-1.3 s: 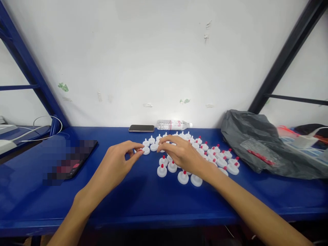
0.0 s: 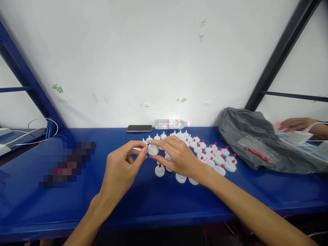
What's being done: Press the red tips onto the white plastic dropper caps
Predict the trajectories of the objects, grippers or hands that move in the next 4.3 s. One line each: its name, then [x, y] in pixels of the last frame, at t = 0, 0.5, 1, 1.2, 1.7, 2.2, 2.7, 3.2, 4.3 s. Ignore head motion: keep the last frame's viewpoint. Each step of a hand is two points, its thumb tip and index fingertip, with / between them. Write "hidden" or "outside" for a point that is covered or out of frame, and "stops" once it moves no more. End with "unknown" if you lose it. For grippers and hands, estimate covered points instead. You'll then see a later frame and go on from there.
white plastic dropper cap: [153, 149] [156, 149] [153, 148] [153, 153] [151, 161] [150, 160] [156, 146] [160, 145] [161, 149]
left hand: [147, 148]/[147, 148] [151, 151]/[154, 152] [150, 153]/[150, 153] [151, 152]/[153, 149] [147, 147]/[160, 154] [148, 146]/[154, 157] [143, 148]/[135, 130] [112, 145]/[113, 139] [113, 160]/[113, 163]
right hand: [153, 155]/[148, 143] [158, 151]/[150, 144] [156, 155]/[145, 151] [154, 158]/[145, 152] [150, 162]/[146, 157] [148, 164]/[146, 159] [156, 150]/[152, 141] [158, 150]/[154, 140] [158, 150]/[159, 153]

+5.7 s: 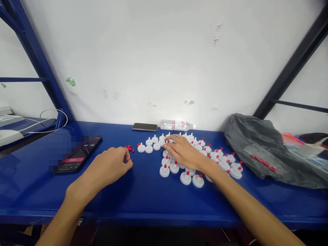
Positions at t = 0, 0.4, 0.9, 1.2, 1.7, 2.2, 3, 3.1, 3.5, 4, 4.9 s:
white plastic dropper cap: hidden [179, 136] [175, 134] [177, 141] [164, 164] [167, 158] [165, 160] [165, 165] [162, 169] [174, 150] [208, 137]
small red tip: hidden hidden [134, 154] [141, 148] [156, 164] [159, 158] [158, 161] [158, 164] [157, 171] [176, 154] hidden
left hand: [129, 160]/[127, 164] [129, 161]/[128, 166] [132, 155]/[136, 156] [143, 149]/[144, 152] [160, 163]/[159, 166] [161, 158]/[163, 160] [158, 162]/[158, 158] [159, 165]/[161, 147] [164, 169]/[170, 148] [164, 154]/[162, 142] [127, 144]/[129, 144]
right hand: [167, 146]/[164, 151] [184, 134]/[178, 133] [177, 130]/[177, 132] [174, 139]/[173, 142] [155, 166]/[158, 163] [158, 161]/[158, 153] [160, 163]/[154, 151] [158, 167]/[152, 160] [153, 172]/[149, 163] [175, 151]/[174, 149] [205, 133]/[206, 135]

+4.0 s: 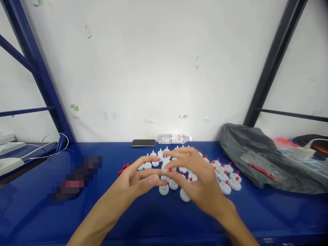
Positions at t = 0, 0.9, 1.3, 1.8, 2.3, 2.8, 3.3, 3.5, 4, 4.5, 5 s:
white plastic dropper cap: [168, 166] [204, 148] hidden hidden hidden hidden hidden hidden hidden hidden hidden
white plastic dropper cap: hidden [188, 149] [188, 149] [193, 146] [168, 177] [161, 171] [163, 171] [162, 171] [165, 169] [164, 170] [161, 178]
small red tip: hidden hidden hidden hidden [143, 171] [156, 168] [157, 165] [157, 166] [159, 167] [160, 167] [162, 167]
left hand: [159, 171]/[158, 158] [127, 162]/[129, 162] [120, 171]/[123, 169] [121, 170]/[123, 173] [145, 169]/[144, 172] [158, 169]/[160, 172] [158, 165]/[159, 166] [158, 166]/[159, 168] [159, 167]/[161, 167] [159, 167]/[159, 176] [158, 171]/[168, 170]
right hand: [169, 167]/[168, 165] [201, 144]/[203, 146] [192, 150]/[193, 151] [195, 142]/[197, 144] [174, 174]/[176, 178] [162, 170]/[159, 169] [159, 178]/[156, 156] [159, 177]/[155, 157] [161, 175]/[158, 158] [160, 177]/[156, 161] [159, 181]/[153, 172]

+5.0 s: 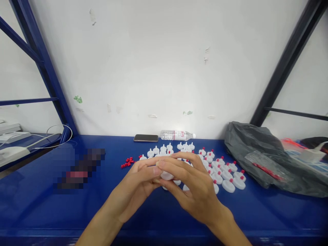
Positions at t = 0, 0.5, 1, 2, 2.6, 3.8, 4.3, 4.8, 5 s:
white plastic dropper cap: [167, 174] [173, 165] [197, 144] hidden hidden hidden hidden hidden hidden
small red tip: [168, 162] [169, 162] [196, 139] hidden hidden hidden hidden hidden hidden
white plastic dropper cap: hidden hidden hidden [188, 148] [190, 144] [190, 144] [179, 155] [172, 163] [171, 164]
small red tip: hidden hidden hidden hidden hidden [154, 172] [156, 165] [164, 167] [165, 168]
left hand: [164, 167]/[174, 166] [161, 157]/[169, 159] [139, 152]/[139, 154] [131, 165]/[136, 163] [136, 167]/[138, 164] [151, 173]/[153, 176] [156, 167]/[157, 168] [164, 168]/[168, 167] [166, 170]/[168, 169]
right hand: [164, 176]/[159, 167] [172, 166]/[168, 156] [194, 140]/[195, 141] [188, 145]/[186, 149] [192, 139]/[187, 137] [185, 142]/[186, 142] [171, 162]/[172, 153] [165, 174]/[160, 155] [164, 173]/[159, 156]

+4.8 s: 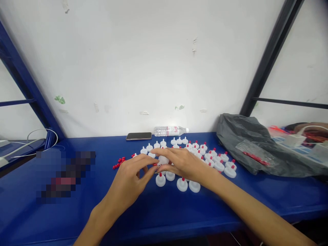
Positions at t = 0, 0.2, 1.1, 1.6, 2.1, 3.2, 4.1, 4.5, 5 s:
white plastic dropper cap: [163, 160] [163, 160] [159, 163] [154, 170] [168, 143] hidden hidden hidden hidden
small red tip: [155, 165] [157, 165] [159, 168] [159, 172] [170, 143] hidden hidden hidden hidden
white plastic dropper cap: hidden hidden hidden hidden hidden [174, 142] [170, 140] [164, 147] [161, 150]
left hand: [155, 166]/[159, 164] [158, 167]/[160, 166] [160, 168]/[154, 144] [160, 176]/[161, 155] [152, 156]/[150, 146] [118, 167]/[121, 165] [123, 166]/[125, 168] [129, 167]/[129, 175] [136, 165]/[138, 168]
right hand: [157, 172]/[151, 152] [156, 171]/[150, 154] [161, 164]/[149, 157] [156, 175]/[148, 167] [167, 143]/[166, 141] [175, 141]/[177, 143] [167, 142]/[165, 140] [160, 155]/[159, 148] [158, 156]/[156, 151]

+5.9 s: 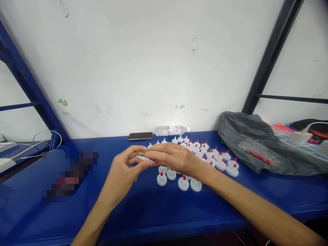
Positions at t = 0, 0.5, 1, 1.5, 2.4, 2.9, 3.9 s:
white plastic dropper cap: [152, 159] [151, 159] [151, 160] [150, 162] [181, 142] hidden hidden
left hand: [154, 158]/[148, 153] [160, 169]/[163, 157] [157, 172]/[162, 159] [154, 161]/[156, 156] [144, 151]/[145, 150] [136, 149]/[137, 146] [114, 167]/[116, 170]
right hand: [154, 163]/[147, 156] [150, 172]/[145, 165] [152, 172]/[145, 169] [154, 163]/[147, 161] [176, 137]/[177, 142] [183, 141]/[184, 138] [183, 131]/[182, 129]

